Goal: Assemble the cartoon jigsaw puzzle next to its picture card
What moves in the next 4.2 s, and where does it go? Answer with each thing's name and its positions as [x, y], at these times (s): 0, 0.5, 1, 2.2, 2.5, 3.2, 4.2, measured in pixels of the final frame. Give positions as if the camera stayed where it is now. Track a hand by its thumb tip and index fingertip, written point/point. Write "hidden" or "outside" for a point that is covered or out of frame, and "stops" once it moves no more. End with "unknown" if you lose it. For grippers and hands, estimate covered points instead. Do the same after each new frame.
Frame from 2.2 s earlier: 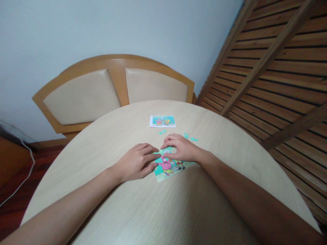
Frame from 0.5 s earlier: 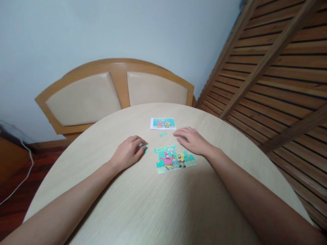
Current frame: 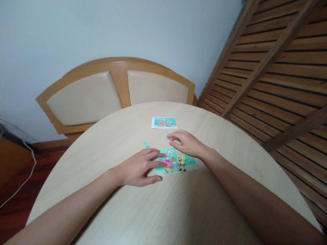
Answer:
small turquoise jigsaw piece: [168, 139] [172, 143] [176, 143] [175, 149] [175, 148] [175, 150] hidden
right hand: [170, 142]/[166, 139] [176, 141]/[170, 142] [179, 142]/[174, 144] [179, 150]/[174, 151] [180, 150]/[174, 151] [177, 153]/[175, 153] [204, 145]/[200, 139]

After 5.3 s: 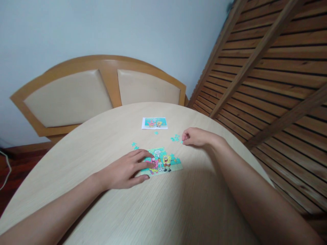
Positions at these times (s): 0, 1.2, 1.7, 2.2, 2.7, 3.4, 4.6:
turquoise jigsaw edge piece: [183, 143] [167, 151] [166, 151] [166, 151] [177, 140] [174, 143] [168, 148]
right hand: [186, 144]/[183, 143] [168, 154]/[167, 152] [168, 153]/[166, 151] [169, 153]/[166, 151] [180, 141]/[176, 141] [176, 143]/[174, 143] [172, 145]/[165, 148]

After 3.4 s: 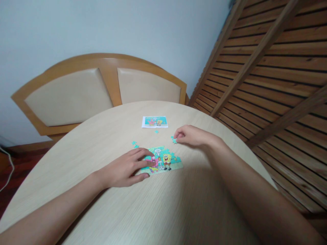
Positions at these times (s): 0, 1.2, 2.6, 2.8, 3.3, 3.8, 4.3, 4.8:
turquoise jigsaw edge piece: [174, 142] [169, 147] [167, 147] [167, 147] [167, 148] [167, 148] [167, 148] hidden
left hand: [148, 176]/[157, 167] [148, 176]/[157, 166] [148, 176]/[157, 166] [148, 176]/[157, 167] [148, 176]/[157, 167] [148, 176]/[157, 166] [148, 176]/[158, 165] [143, 155]/[148, 147]
right hand: [176, 141]/[175, 141] [172, 144]/[166, 146] [169, 146]/[166, 147] [170, 147]/[167, 148] [168, 142]/[167, 146] [169, 146]/[168, 146] [178, 134]/[175, 133] [175, 136]/[174, 136]

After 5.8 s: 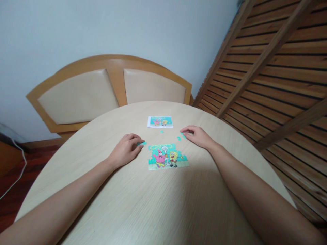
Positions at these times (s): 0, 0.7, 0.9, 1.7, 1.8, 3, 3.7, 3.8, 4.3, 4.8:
turquoise knobbed jigsaw piece: hidden hidden hidden hidden [186, 139] [183, 139] [177, 140] [176, 140] [175, 142] [175, 146]
left hand: [142, 145]/[145, 143] [143, 145]/[145, 146] [143, 145]/[144, 146] [149, 156]/[155, 148] [149, 156]/[155, 148] [148, 156]/[151, 147] [149, 157]/[151, 147] unknown
right hand: [184, 135]/[180, 133] [180, 137]/[176, 136] [182, 135]/[179, 135] [182, 136]/[180, 135] [183, 132]/[181, 133] [182, 142]/[181, 139] [176, 140]/[175, 139] [176, 140]/[173, 140] [175, 141]/[173, 143] [176, 146]/[175, 147]

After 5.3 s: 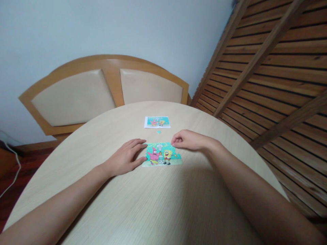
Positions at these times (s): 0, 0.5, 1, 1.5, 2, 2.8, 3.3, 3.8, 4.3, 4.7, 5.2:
turquoise knobbed jigsaw piece: [172, 146] [174, 143] [175, 139] [176, 136] [182, 137] [178, 141] [177, 145] stops
right hand: [174, 147]/[172, 148] [174, 144]/[174, 145] [177, 138]/[176, 138] [176, 138]/[175, 135] [176, 140]/[178, 139] [180, 143]/[181, 142] [179, 148]/[178, 145] [178, 150]/[177, 147] [181, 141]/[180, 141] [184, 138]/[181, 136] [186, 142]/[183, 141]

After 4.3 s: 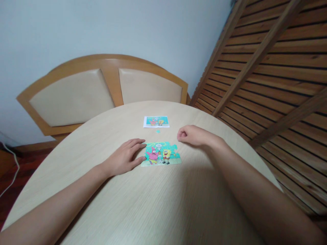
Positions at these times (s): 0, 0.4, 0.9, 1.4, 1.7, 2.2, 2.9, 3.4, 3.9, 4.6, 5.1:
light turquoise jigsaw piece: hidden [181, 137] [182, 139] [181, 141] [179, 142] [180, 144] hidden hidden hidden [180, 136] [180, 136]
teal patterned jigsaw piece: hidden hidden hidden hidden hidden hidden [137, 146] [138, 145] [143, 143] [165, 152] [175, 144]
left hand: [145, 158]/[148, 146] [146, 157]/[148, 147] [146, 157]/[147, 147] [145, 157]/[146, 147] [145, 157]/[146, 147] [145, 157]/[146, 147] [134, 147]/[138, 138] [140, 146]/[140, 146] [142, 144]/[142, 144] [165, 150]/[162, 152] [166, 171]/[170, 164]
right hand: [180, 140]/[179, 141] [183, 138]/[181, 136] [185, 142]/[182, 140] [185, 143]/[181, 142] [184, 145]/[179, 142] [184, 146]/[183, 146] [161, 139]/[158, 132] [170, 132]/[167, 135] [171, 147]/[170, 142] [166, 152]/[165, 153] [178, 144]/[176, 144]

